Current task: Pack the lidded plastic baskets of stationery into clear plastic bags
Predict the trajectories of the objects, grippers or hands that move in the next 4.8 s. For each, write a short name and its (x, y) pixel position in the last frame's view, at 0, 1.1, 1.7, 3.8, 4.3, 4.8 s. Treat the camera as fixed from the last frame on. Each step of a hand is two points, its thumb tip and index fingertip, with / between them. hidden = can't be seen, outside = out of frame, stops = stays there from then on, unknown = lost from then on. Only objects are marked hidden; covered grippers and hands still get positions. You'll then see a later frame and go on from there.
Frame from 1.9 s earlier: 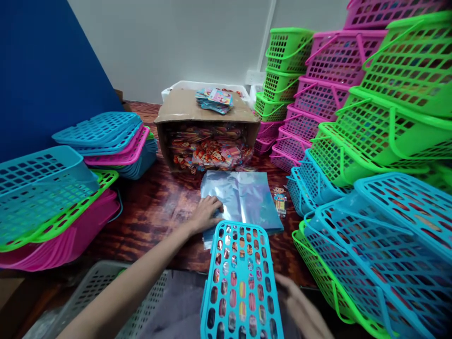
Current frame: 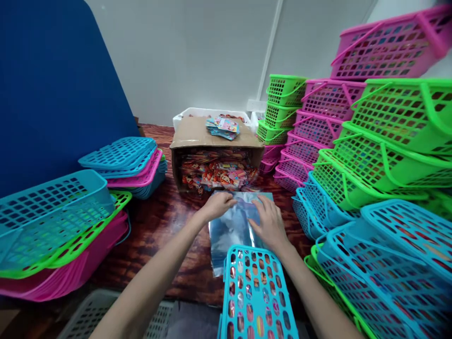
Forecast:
blue lidded basket of stationery: (258, 297) (258, 297) (258, 297) (258, 297) (258, 297) (263, 310)
clear plastic bag: (240, 221) (244, 220) (243, 220) hidden (199, 249) (199, 249)
left hand: (236, 200)/(229, 207) (236, 208)/(229, 214) (235, 211)/(229, 213) unknown
right hand: (253, 216)/(252, 202) (258, 213)/(260, 219) (258, 209)/(260, 214) (272, 221)/(282, 218) unknown

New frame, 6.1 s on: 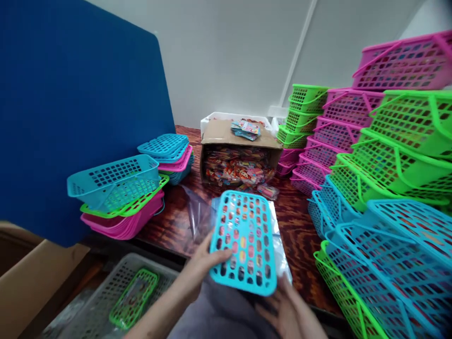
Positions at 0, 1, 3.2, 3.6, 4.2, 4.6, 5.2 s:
blue lidded basket of stationery: (244, 240) (260, 256) stops
clear plastic bag: (201, 215) (225, 245) (239, 199) (239, 184) (246, 179) (254, 194) (257, 194)
left hand: (234, 250)/(229, 228) (232, 297)/(244, 284) (225, 186)/(219, 196) (239, 166)/(236, 165) (242, 170)/(238, 174) (244, 193)/(242, 203) (246, 207)/(242, 212)
right hand: (278, 272)/(261, 269) (262, 267)/(250, 267) unknown

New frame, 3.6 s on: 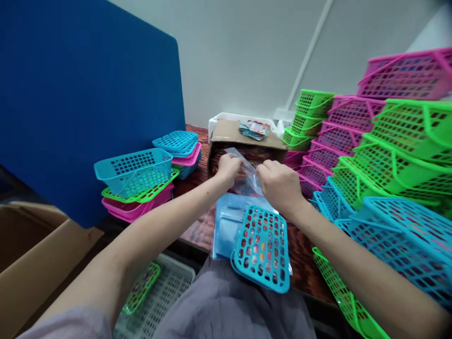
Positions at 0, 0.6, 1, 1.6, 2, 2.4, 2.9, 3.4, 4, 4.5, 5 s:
clear plastic bag: (247, 177) (253, 175) (260, 189) (262, 190) (262, 201) (261, 206) (258, 208) (259, 208) (259, 204) stops
left hand: (248, 161)/(246, 160) (251, 166)/(247, 169) (250, 187)/(248, 197) (251, 201)/(247, 206) (254, 206)/(248, 217) (250, 213)/(246, 221) (244, 214)/(240, 224) (238, 215)/(241, 211) (242, 206)/(242, 210) (244, 203)/(241, 206) (238, 209)/(241, 211)
right hand: (260, 173)/(259, 175) (278, 175)/(274, 185) (285, 194)/(280, 198) (275, 202)/(279, 206) (278, 215)/(279, 221) (276, 224)/(278, 230) (275, 236)/(274, 240) (282, 236)/(278, 231) (282, 222)/(279, 227) (277, 214)/(277, 220) (285, 230)/(282, 228)

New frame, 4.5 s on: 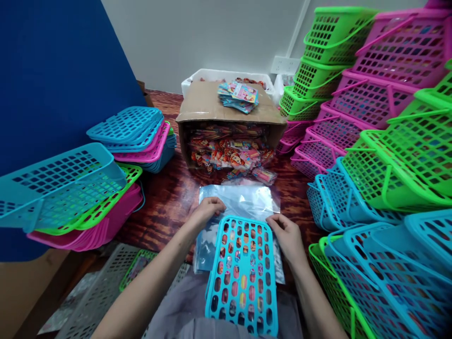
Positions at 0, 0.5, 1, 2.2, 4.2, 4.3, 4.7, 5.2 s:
blue lidded basket of stationery: (243, 274) (243, 274) (243, 274) (244, 277) (248, 260) (248, 265) (250, 288) (248, 284)
clear plastic bag: (244, 207) (243, 215) (243, 224) (243, 234) (245, 232) (245, 234) (248, 248) (246, 247)
left hand: (227, 206)/(224, 210) (217, 222)/(220, 224) (207, 247)/(215, 246) (221, 244)/(222, 247) (218, 247)/(215, 253) (220, 250)/(215, 259) (223, 266)/(221, 278) (219, 250)/(220, 253)
right hand: (269, 219)/(268, 224) (278, 245)/(274, 242) (284, 267)/(279, 261) (265, 260)/(263, 256) unknown

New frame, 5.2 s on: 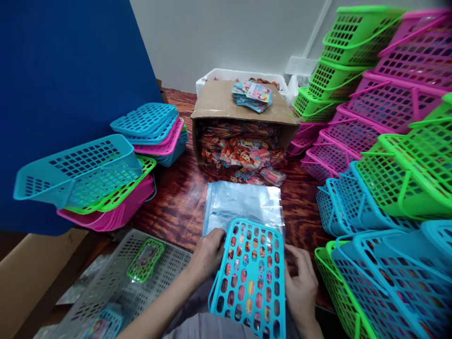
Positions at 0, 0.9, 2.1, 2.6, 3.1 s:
clear plastic bag: (251, 243) (250, 248) (250, 251) (249, 260) (247, 262)
left hand: (224, 244)/(225, 246) (221, 235)/(222, 241) (219, 256)/(219, 261) (216, 269)/(212, 281) (214, 262)/(211, 272)
right hand: (284, 259)/(285, 249) (287, 269)/(284, 271) (275, 272)/(271, 271) (276, 295)/(272, 293) (289, 292)/(286, 286)

